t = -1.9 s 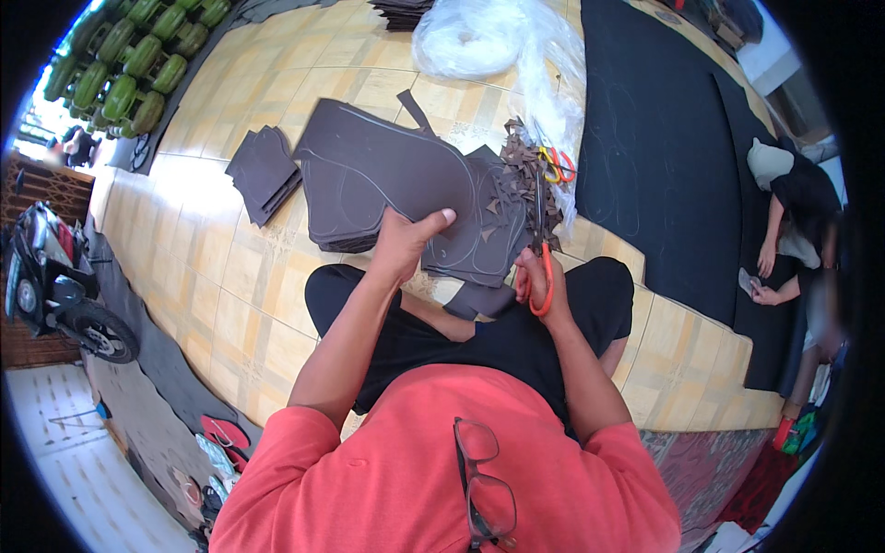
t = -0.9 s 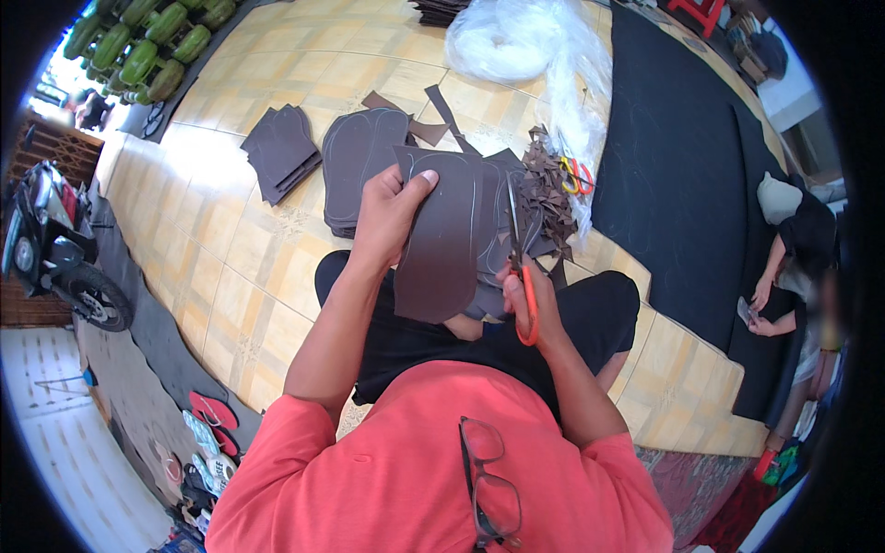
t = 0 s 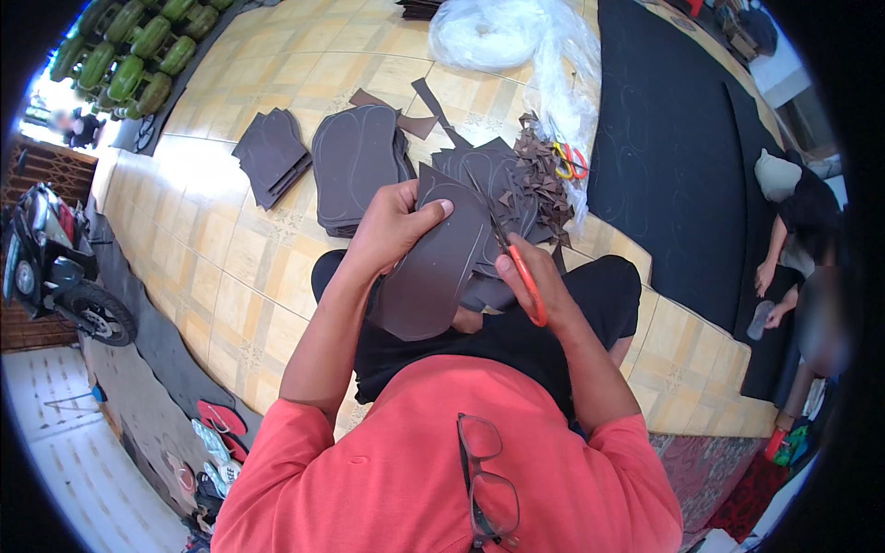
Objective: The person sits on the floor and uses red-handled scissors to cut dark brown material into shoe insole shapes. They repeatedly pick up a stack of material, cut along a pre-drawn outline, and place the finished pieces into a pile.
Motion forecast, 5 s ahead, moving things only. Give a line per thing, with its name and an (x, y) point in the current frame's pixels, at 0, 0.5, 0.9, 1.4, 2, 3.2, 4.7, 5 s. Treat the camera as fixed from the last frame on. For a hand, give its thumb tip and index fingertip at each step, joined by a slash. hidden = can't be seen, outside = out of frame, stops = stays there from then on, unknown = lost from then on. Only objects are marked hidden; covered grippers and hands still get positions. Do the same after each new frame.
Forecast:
red-handled scissors: (506, 243) (526, 245) (515, 245) (496, 235) (499, 244) (505, 230) (541, 248) (549, 246)
brown single insole piece: (433, 257) (411, 119) (393, 168) (406, 185) (403, 177) (440, 246) (348, 155) (348, 155)
left hand: (446, 206)/(449, 205) (372, 146)/(357, 128) (389, 173)/(384, 160) (453, 199)/(440, 173) (445, 208)/(433, 176) (423, 202)/(430, 183) (426, 202)/(412, 194) (462, 255)/(438, 232)
right hand: (497, 257)/(511, 266) (520, 250)/(517, 274) (506, 253)/(506, 272) (486, 242)/(487, 239) (494, 255)/(494, 262) (488, 242)/(499, 240) (533, 255)/(529, 276) (541, 249)/(531, 271)

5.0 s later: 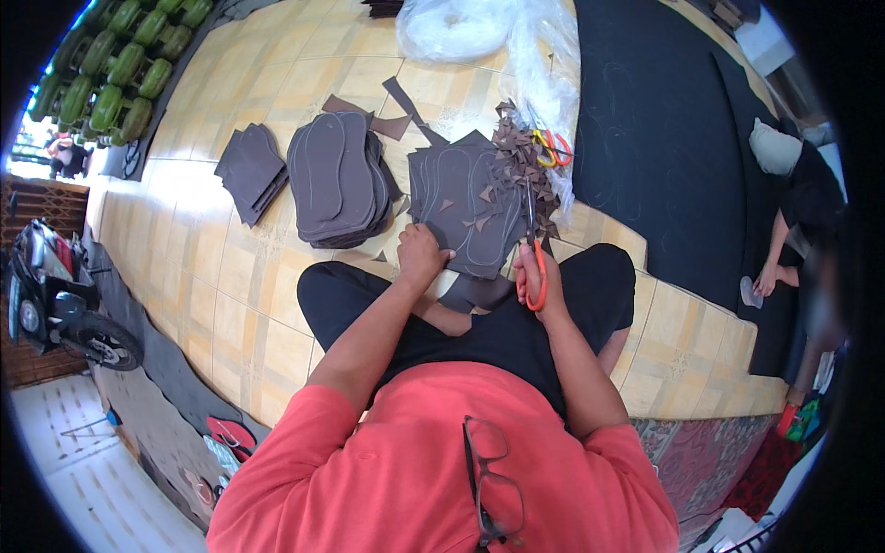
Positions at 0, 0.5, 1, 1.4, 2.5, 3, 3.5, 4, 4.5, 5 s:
red-handled scissors: (534, 241) (533, 234) (531, 236) (509, 223) (513, 226) (513, 235) (520, 245) (530, 224) (506, 228) (506, 224)
brown sheet with two insole outlines: (466, 207) (465, 204) (392, 124) (361, 168) (389, 237) (393, 255) (400, 275) (406, 297) (368, 184) (366, 188)
left hand: (448, 254)/(421, 233) (431, 221)/(420, 209) (385, 208)/(375, 189) (385, 210)/(378, 191) (357, 244)/(365, 221) (360, 258)/(373, 235) (367, 276)/(381, 250) (370, 259)/(393, 249) (407, 238)/(400, 211) (394, 242)/(386, 215)
right hand: (524, 244)/(517, 268) (524, 239)/(515, 262) (518, 246)/(516, 267) (495, 237)/(503, 246) (496, 240)/(510, 251) (495, 251)/(520, 254) (506, 260)/(529, 266) (512, 246)/(509, 243) (482, 240)/(479, 241) (489, 233)/(496, 239)

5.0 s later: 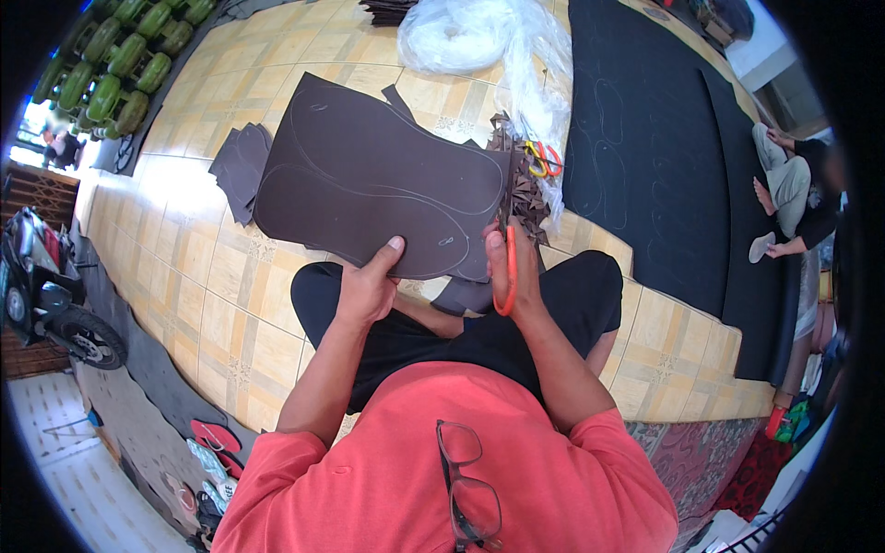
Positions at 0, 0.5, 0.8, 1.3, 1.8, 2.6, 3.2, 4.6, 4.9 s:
red-handled scissors: (505, 227) (504, 228) (500, 231) (498, 243) (513, 227) (509, 234) (508, 233) (537, 239) (541, 234)
brown sheet with two insole outlines: (379, 182) (370, 176) (363, 171) (361, 167) (408, 236) (410, 256) (412, 259) (340, 173) (340, 173)
brown sheet with two insole outlines: (471, 237) (471, 237) (471, 237) (471, 237) (471, 237) (471, 237) (471, 237) (471, 237) (473, 201)
left hand: (397, 240)/(390, 214) (381, 230)/(373, 205) (374, 228)/(365, 203) (358, 222)/(352, 195) (368, 262)/(373, 228) (367, 277)/(377, 240) (371, 276)/(384, 242) (441, 254)/(418, 234) (440, 220)/(427, 213)
right hand: (489, 234)/(494, 241) (492, 236)/(487, 248) (487, 237)/(493, 250) (488, 255)/(496, 267) (501, 235)/(499, 241) (498, 243)/(509, 255) (501, 243)/(497, 257) (528, 241)/(520, 263) (527, 241)/(520, 262)

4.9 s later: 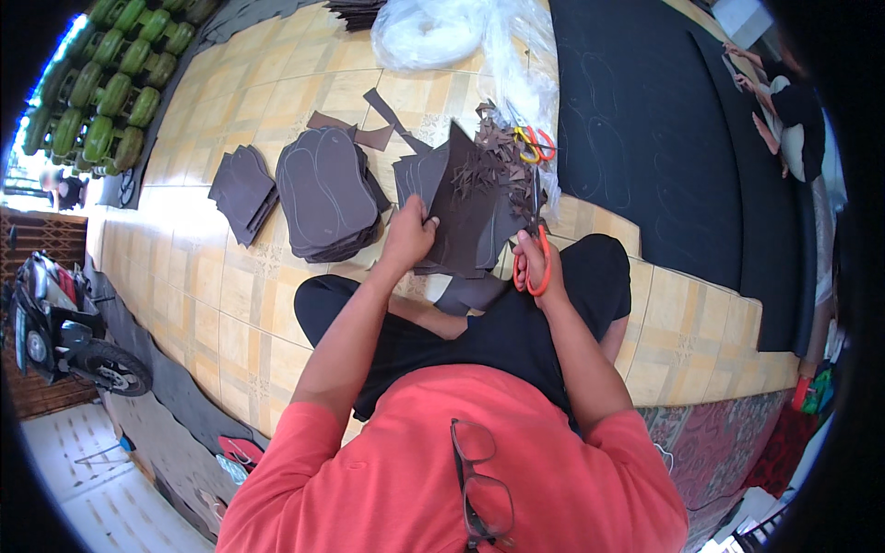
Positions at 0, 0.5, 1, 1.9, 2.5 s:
red-handled scissors: (536, 224) (523, 231) (497, 220) (504, 231) (498, 235)
brown sheet with two insole outlines: (456, 200) (355, 172) (319, 185) (327, 200) (361, 270)
left hand: (432, 221)/(418, 215) (384, 211)/(375, 186) (369, 222)/(358, 195) (338, 221)/(339, 201) (358, 269)/(363, 248)
right hand: (522, 232)/(518, 254) (510, 238)/(509, 255) (479, 231)/(488, 234) (494, 241)/(496, 255) (481, 249)/(503, 250)

